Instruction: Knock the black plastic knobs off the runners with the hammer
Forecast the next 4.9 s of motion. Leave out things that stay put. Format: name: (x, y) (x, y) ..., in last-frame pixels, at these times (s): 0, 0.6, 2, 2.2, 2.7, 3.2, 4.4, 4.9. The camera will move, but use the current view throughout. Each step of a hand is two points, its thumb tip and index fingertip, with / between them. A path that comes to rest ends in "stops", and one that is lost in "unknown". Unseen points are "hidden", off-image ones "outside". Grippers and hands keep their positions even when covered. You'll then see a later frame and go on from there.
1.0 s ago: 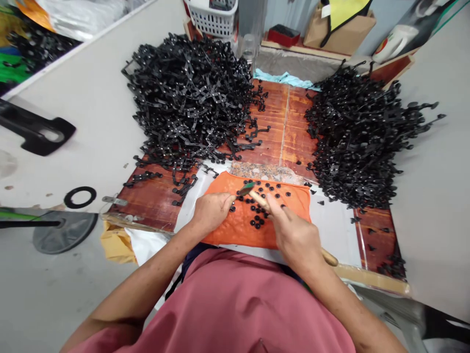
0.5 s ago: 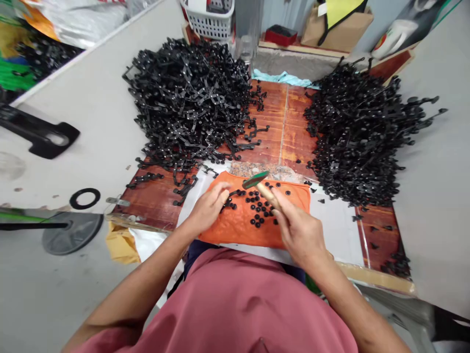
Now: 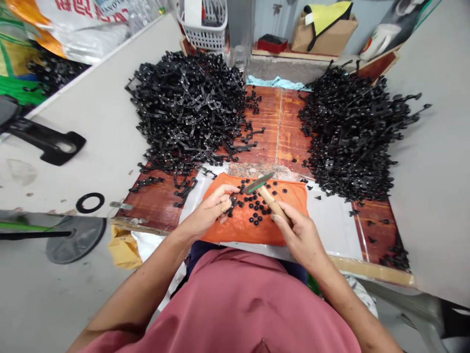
wooden-handled hammer with green head: (276, 208) (267, 197) (260, 206) (259, 207) (263, 202) (251, 211) (316, 229) (315, 228)
black plastic runner strip: (232, 203) (238, 206) (229, 211) (239, 208) (244, 205) (234, 210) (223, 200) (226, 201)
left hand: (239, 205)/(242, 196) (228, 201)/(222, 193) (239, 201)/(234, 199) (242, 200)/(241, 195) (237, 207)/(240, 205) (238, 204)/(241, 208) (231, 191)/(234, 192) (233, 192)/(235, 192)
right hand: (278, 218)/(272, 204) (259, 212)/(261, 216) (256, 222)/(255, 219) (247, 224)/(251, 222) (255, 217)/(256, 216) (249, 226)/(245, 225) (308, 234)/(306, 232) (309, 233)/(306, 233)

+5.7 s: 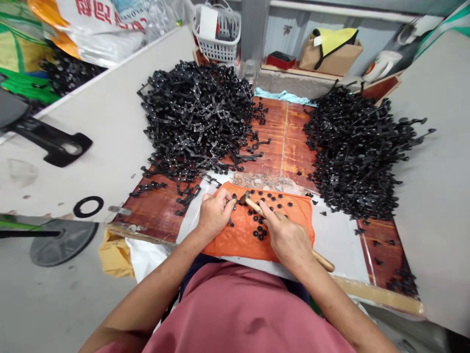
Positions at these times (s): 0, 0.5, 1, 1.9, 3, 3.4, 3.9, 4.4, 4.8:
wooden-handled hammer with green head: (273, 221) (273, 220) (258, 211) (314, 237) (285, 218) (281, 221) (295, 210) (360, 191) (425, 188)
black plastic runner strip: (232, 213) (233, 213) (242, 209) (237, 214) (241, 214) (239, 216) hidden hidden hidden
left hand: (236, 203)/(234, 206) (235, 203)/(233, 206) (246, 216)/(248, 202) (239, 207)/(235, 218) (243, 209)/(236, 218) (243, 209)/(236, 219) unknown
right hand: (275, 224)/(266, 205) (274, 223)/(262, 203) (254, 223)/(254, 221) (311, 243)/(308, 232) (286, 226)/(279, 203) (280, 224)/(268, 205) (294, 221)/(288, 208) (359, 194)/(357, 185) (412, 177)/(403, 180)

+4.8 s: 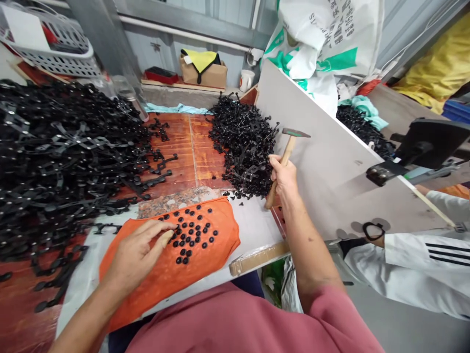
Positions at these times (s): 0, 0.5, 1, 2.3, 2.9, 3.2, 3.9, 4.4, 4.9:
wooden-handled hammer with green head: (283, 163) (276, 156) (253, 180) (245, 242) (239, 247) (240, 247) (215, 259) (218, 262) (191, 239)
black plastic runner strip: hidden hidden (218, 193) (167, 278) (162, 281) (165, 279) (169, 280) (168, 279) (172, 284)
left hand: (175, 236)/(178, 234) (170, 242)/(174, 239) (170, 228)/(177, 217) (170, 270)/(165, 287) (166, 269)/(158, 291) (170, 270)/(165, 287) (174, 268)/(168, 285) (173, 269)/(167, 288) (178, 271)/(175, 289)
right hand: (274, 158)/(273, 161) (265, 153)/(274, 159) (243, 192)/(252, 191) (242, 250)/(241, 251) (242, 255)/(242, 261) (243, 254)/(240, 259) (213, 268)/(200, 247) (211, 270)/(199, 252) (185, 263)/(182, 251)

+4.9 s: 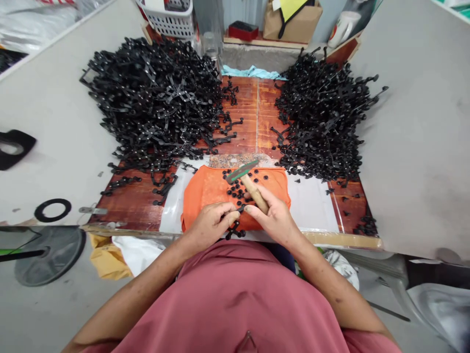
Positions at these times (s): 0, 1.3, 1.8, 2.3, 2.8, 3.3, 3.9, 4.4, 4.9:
wooden-handled hammer with green head: (256, 194) (292, 228) (285, 226) (277, 224) (271, 227) (268, 210) (271, 204) (277, 210) (285, 223)
black plastic runner strip: (236, 223) (235, 221) (235, 222) (234, 222) (233, 222) (233, 204) (240, 213) (220, 209) (223, 203)
left hand: (242, 216)/(236, 228) (237, 217)/(231, 231) (239, 217)/(231, 230) (239, 217)/(232, 230) (237, 219)/(232, 230) (233, 202)/(237, 212) (221, 203)/(215, 191) (222, 198)/(225, 190) (223, 190)/(227, 192)
right hand: (249, 211)/(247, 201) (294, 237)/(287, 233) (284, 233)/(277, 211) (273, 229)/(265, 209) (269, 230)/(262, 211) (262, 221)/(259, 218) (257, 212)/(263, 217) (267, 220)/(266, 219) (278, 230)/(278, 229)

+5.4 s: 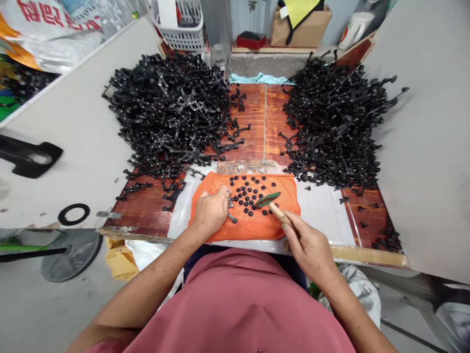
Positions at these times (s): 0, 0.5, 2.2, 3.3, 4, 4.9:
wooden-handled hammer with green head: (286, 223) (270, 207) (350, 158) (302, 206) (301, 208) (265, 193)
black plastic runner strip: hidden hidden hidden (219, 179) (229, 184) (230, 184)
right hand: (289, 230)/(284, 217) (267, 214)/(260, 195) (346, 164)/(350, 162) (292, 213)/(290, 208) (295, 215)/(294, 216) (258, 194)/(253, 179)

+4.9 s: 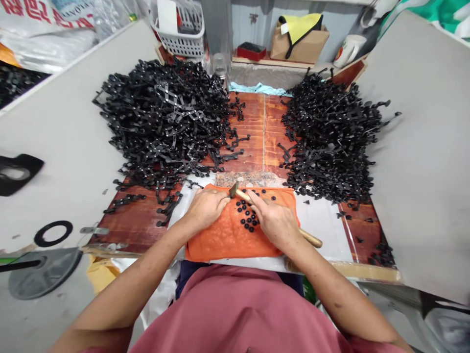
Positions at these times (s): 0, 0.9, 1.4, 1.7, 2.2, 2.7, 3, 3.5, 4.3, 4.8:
wooden-handled hammer with green head: (266, 209) (256, 201) (258, 211) (280, 212) (299, 224) (300, 221) (299, 224) (298, 223) (265, 206) (264, 202)
black plastic runner strip: (229, 197) (238, 210) (239, 213) (229, 207) (232, 210) (229, 196) (230, 197) stops
left hand: (231, 202)/(230, 206) (245, 219)/(247, 201) (233, 208)/(231, 215) (226, 199)/(217, 210) (240, 212)/(236, 207) (228, 187)/(223, 192) (229, 189)/(225, 193) stops
right hand: (259, 209)/(253, 193) (252, 213)/(256, 214) (251, 225)/(251, 222) (271, 220)/(269, 213) (243, 230)/(243, 227) (296, 226)/(293, 232) (298, 228)/(295, 236) (297, 228)/(293, 231) (260, 205)/(254, 187) (259, 201)/(252, 186)

